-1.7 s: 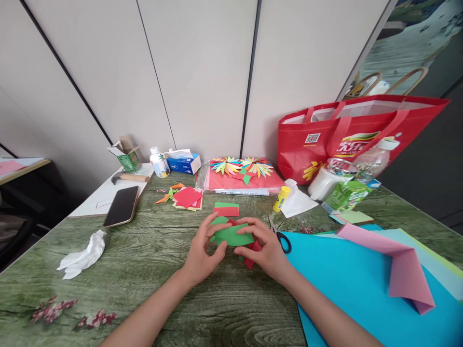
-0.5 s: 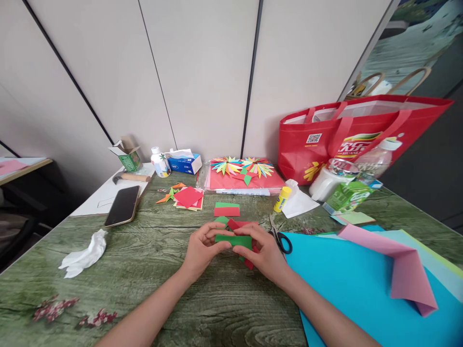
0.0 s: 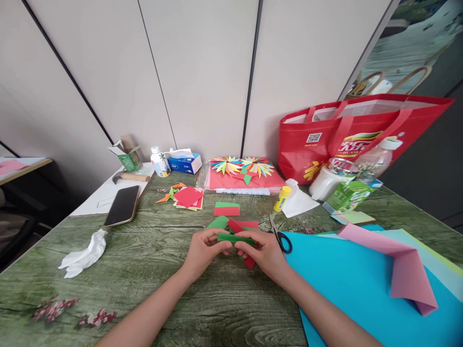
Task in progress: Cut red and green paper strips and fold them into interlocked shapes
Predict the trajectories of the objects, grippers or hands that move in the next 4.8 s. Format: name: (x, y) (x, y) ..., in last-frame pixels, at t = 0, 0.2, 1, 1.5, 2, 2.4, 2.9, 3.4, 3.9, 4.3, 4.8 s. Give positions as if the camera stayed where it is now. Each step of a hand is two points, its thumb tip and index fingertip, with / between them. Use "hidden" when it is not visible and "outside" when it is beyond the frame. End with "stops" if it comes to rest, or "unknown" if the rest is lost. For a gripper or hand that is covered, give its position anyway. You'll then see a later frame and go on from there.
left hand: (234, 244)/(231, 235) (233, 243)/(231, 239) (233, 243)/(231, 238) (234, 245)/(231, 239) (233, 244)/(231, 239) (234, 245)/(231, 241) (237, 253)/(234, 243) (231, 256)/(232, 240) (236, 247)/(232, 239) stops
right hand: (236, 244)/(233, 240) (236, 244)/(233, 244) (235, 247)/(233, 246) (234, 247)/(235, 247) (234, 246)/(235, 248) (235, 246)/(236, 249) (235, 248)/(236, 251) (236, 251)/(238, 251) (238, 249)/(238, 249) (241, 250)/(235, 248) (236, 251)/(235, 243)

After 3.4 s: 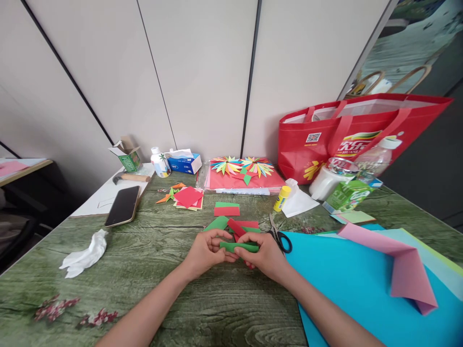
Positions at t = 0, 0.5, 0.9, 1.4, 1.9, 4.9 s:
green paper strip: (239, 247) (239, 245) (238, 247) (232, 243) (232, 243) (251, 231)
green paper strip: (218, 225) (218, 225) (218, 225) (218, 225) (218, 225) (220, 241)
left hand: (231, 256)/(232, 240) (235, 247)/(232, 239) (237, 248)/(233, 241) (235, 247)/(231, 240) (236, 246)/(236, 241) (221, 232)/(223, 228)
right hand: (236, 250)/(238, 251) (237, 249)/(238, 249) (241, 250)/(234, 248) (236, 251)/(235, 243) (237, 251)/(234, 244) (240, 252)/(237, 230)

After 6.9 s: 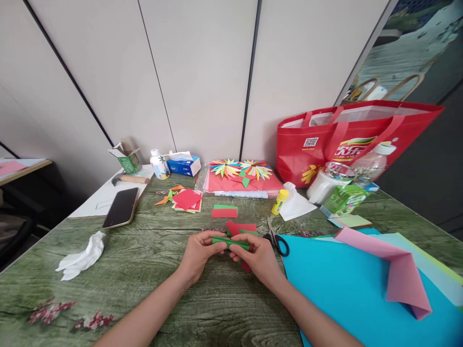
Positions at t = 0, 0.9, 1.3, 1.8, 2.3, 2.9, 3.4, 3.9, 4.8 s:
left hand: (228, 245)/(226, 236) (229, 246)/(226, 240) (230, 244)/(227, 241) (229, 246)/(228, 241) (233, 252)/(229, 244) (234, 251)/(229, 248) (231, 249)/(226, 244) (230, 246)/(224, 241) (228, 244)/(223, 238)

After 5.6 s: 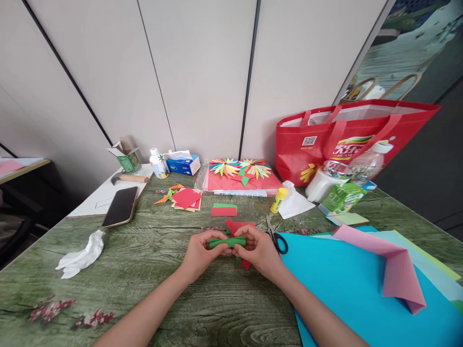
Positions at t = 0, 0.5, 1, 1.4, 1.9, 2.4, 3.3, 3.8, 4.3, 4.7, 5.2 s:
green paper strip: hidden hidden hidden hidden (247, 243) (252, 221) (229, 248) stops
green paper strip: (227, 242) (224, 240) (233, 242) (234, 246) (225, 243) (222, 242) (217, 255) stops
red paper strip: (224, 212) (224, 212) (224, 212) (224, 212) (224, 212) (224, 212) (222, 212) (231, 234) stops
left hand: (231, 246)/(227, 242) (228, 243)/(224, 238) (233, 251)/(231, 240) (234, 255)/(234, 245) (231, 256)/(229, 234) (209, 232)/(213, 223) (215, 216)/(220, 203) (226, 231)/(224, 224) (228, 238)/(224, 221) (231, 243)/(224, 217) (228, 239)/(222, 225)
right hand: (234, 247)/(237, 238) (235, 250)/(233, 237) (233, 248)/(234, 242) (232, 250)/(233, 250) (237, 249)/(237, 249) (260, 216)/(256, 222) (224, 268)/(222, 229) (233, 245)/(230, 228) (230, 245)/(230, 229) (231, 245)/(232, 227) (232, 243)/(231, 234)

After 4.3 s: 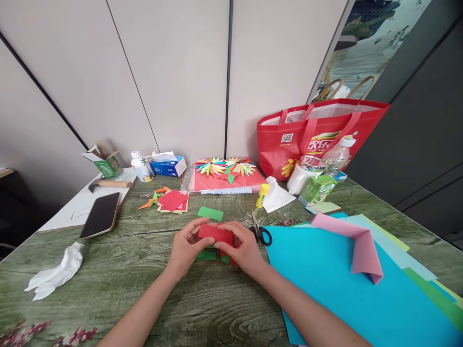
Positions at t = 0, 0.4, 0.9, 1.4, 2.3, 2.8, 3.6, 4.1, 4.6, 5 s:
green paper strip: (205, 255) (205, 255) (205, 255) (205, 255) (205, 255) (205, 255) (205, 255) (205, 255) (205, 257) (205, 236)
red paper strip: (216, 234) (217, 233) (216, 237) (215, 235) (216, 235) (218, 243) (218, 241) (226, 218) (223, 217) (222, 216)
left hand: (215, 238)/(210, 221) (217, 243)/(210, 218) (215, 239)/(209, 226) (214, 237)/(211, 229) (214, 236)/(212, 234) (217, 243)/(215, 238) (217, 240)/(213, 236) (199, 267)/(198, 248) (200, 252)/(201, 256) (202, 232)/(204, 235)
right hand: (216, 245)/(217, 229) (218, 244)/(218, 227) (218, 242)/(217, 234) (216, 244)/(218, 235) (220, 238)/(217, 240) (220, 242)/(218, 243) (224, 244)/(221, 234) (236, 221)/(234, 217) stops

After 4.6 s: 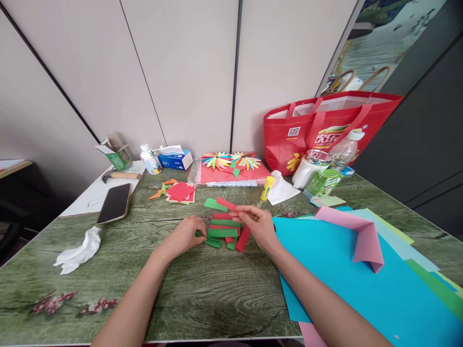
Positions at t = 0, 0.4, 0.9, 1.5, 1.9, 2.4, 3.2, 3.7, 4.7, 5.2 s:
green paper strip: (222, 232) (222, 232) (222, 232) (222, 232) (222, 232) (222, 232) (208, 208) (207, 223) (227, 255) (206, 235)
green paper strip: (211, 242) (212, 222) (206, 220) (209, 224) (192, 208) (200, 220) hidden hidden (200, 218) hidden
red paper strip: (229, 205) (228, 205) (220, 218) (221, 225) (249, 196) (248, 196) (229, 209) (244, 196) (251, 195) (250, 196)
red paper strip: (230, 239) (230, 239) (230, 239) (230, 239) (230, 239) (230, 239) (230, 239) (230, 239) (224, 232) (215, 211)
red paper strip: hidden hidden hidden hidden hidden hidden (222, 229) (236, 204) (240, 206) (241, 208)
left hand: (206, 239)/(207, 242) (209, 219)/(210, 222) (215, 224)/(213, 213) (221, 231)/(219, 221) (197, 210)/(194, 205) (212, 227)/(209, 218) (203, 212)/(203, 212) (197, 217)/(202, 217) (225, 238)/(233, 243) (209, 220)/(211, 222)
right hand: (239, 212)/(236, 210) (239, 211)/(236, 208) (232, 220)/(229, 216) (228, 227)/(228, 221) (255, 202)/(256, 197) (249, 208)/(246, 201) (233, 230)/(230, 214) (244, 209)/(245, 199) (251, 207)/(252, 198) (252, 207)/(252, 198)

